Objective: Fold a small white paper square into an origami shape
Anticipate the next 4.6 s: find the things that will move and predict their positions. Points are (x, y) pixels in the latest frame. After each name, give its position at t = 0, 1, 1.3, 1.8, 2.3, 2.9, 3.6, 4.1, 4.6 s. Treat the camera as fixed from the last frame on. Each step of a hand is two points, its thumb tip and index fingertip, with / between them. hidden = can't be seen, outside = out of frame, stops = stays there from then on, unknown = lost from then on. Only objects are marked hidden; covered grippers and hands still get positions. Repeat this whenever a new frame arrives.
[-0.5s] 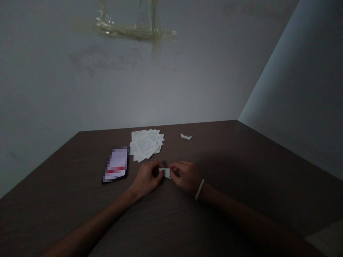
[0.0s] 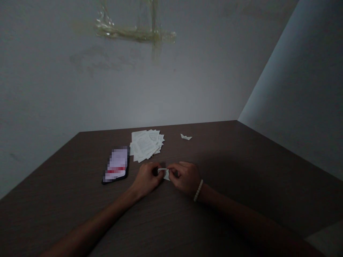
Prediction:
left hand: (162, 171)/(161, 176) (164, 180)/(172, 177) (168, 178)/(170, 181) (169, 180)/(170, 177) (165, 183)/(164, 186) (164, 178)/(167, 180) (164, 177)/(169, 172) (165, 183)/(167, 171) (164, 177)/(164, 179)
right hand: (170, 172)/(168, 170) (176, 176)/(171, 173) (171, 175)/(172, 175) (172, 175)/(171, 173) (172, 175)/(170, 173) (171, 175)/(170, 173) (168, 180)/(170, 174) (170, 185)/(171, 172) (172, 177)/(172, 176)

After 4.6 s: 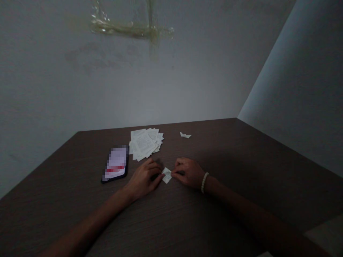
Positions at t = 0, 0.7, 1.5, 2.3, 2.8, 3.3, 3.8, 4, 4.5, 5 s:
left hand: (164, 175)/(164, 177) (164, 171)/(159, 175) (163, 175)/(160, 176) (164, 171)/(159, 176) (163, 172)/(157, 175) (156, 172)/(156, 173) (156, 179)/(163, 178) (155, 180)/(161, 180) (165, 173)/(161, 177) (163, 173)/(167, 169)

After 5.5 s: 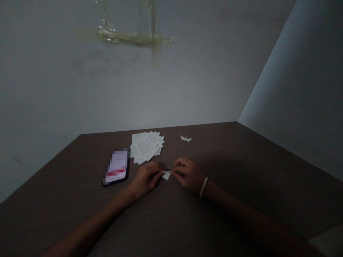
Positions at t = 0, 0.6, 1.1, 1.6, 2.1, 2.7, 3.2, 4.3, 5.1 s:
left hand: (163, 173)/(164, 175) (164, 175)/(162, 180) (164, 176)/(160, 180) (164, 173)/(165, 170) (162, 176)/(164, 176) (169, 188)/(171, 176) (168, 183)/(170, 182) (169, 183)/(171, 184) (163, 181)/(164, 186)

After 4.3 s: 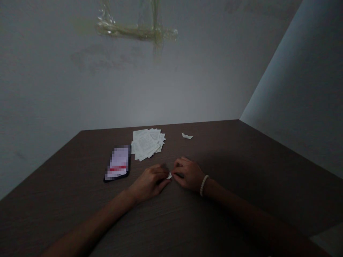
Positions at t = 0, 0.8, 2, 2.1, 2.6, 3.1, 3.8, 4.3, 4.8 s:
left hand: (170, 179)/(172, 181) (164, 178)/(165, 182) (166, 175)/(163, 180) (166, 175)/(162, 181) (166, 176)/(165, 180) (162, 176)/(166, 177) (163, 170)/(165, 170) (164, 172)/(165, 172) (163, 173)/(166, 171)
right hand: (173, 174)/(172, 175) (173, 173)/(176, 176) (170, 174)/(171, 173) (170, 174)/(171, 175) (172, 173)/(172, 175) (170, 174)/(171, 174) (169, 173)/(167, 172) (169, 174)/(166, 170) (170, 172)/(166, 168)

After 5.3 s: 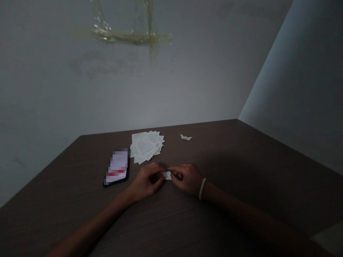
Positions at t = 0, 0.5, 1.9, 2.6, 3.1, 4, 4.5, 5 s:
left hand: (163, 177)/(167, 174) (166, 178)/(168, 174) (166, 178)/(169, 177) (167, 180)/(169, 182) (167, 180)/(169, 183) (168, 184)/(168, 177) (168, 180)/(168, 180) (168, 178)/(168, 181)
right hand: (172, 175)/(167, 170) (171, 177)/(168, 174) (171, 176)/(172, 178) (173, 177)/(172, 177) (170, 178)/(172, 177) (170, 179)/(171, 175) (172, 184)/(169, 179) (171, 183)/(167, 178)

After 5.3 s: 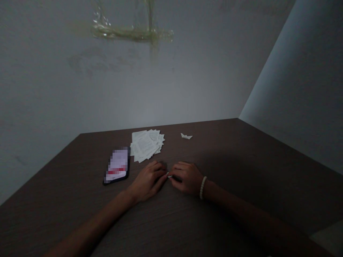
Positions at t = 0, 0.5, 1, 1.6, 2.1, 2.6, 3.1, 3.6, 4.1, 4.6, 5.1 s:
left hand: (167, 177)/(169, 179) (167, 178)/(167, 181) (166, 178)/(166, 181) (168, 180)/(164, 185) (164, 179)/(166, 181) (164, 179)/(167, 179) (163, 181)/(166, 183) (166, 178)/(169, 179) (169, 182)/(170, 180) (169, 180)/(168, 179) (167, 177)/(169, 176)

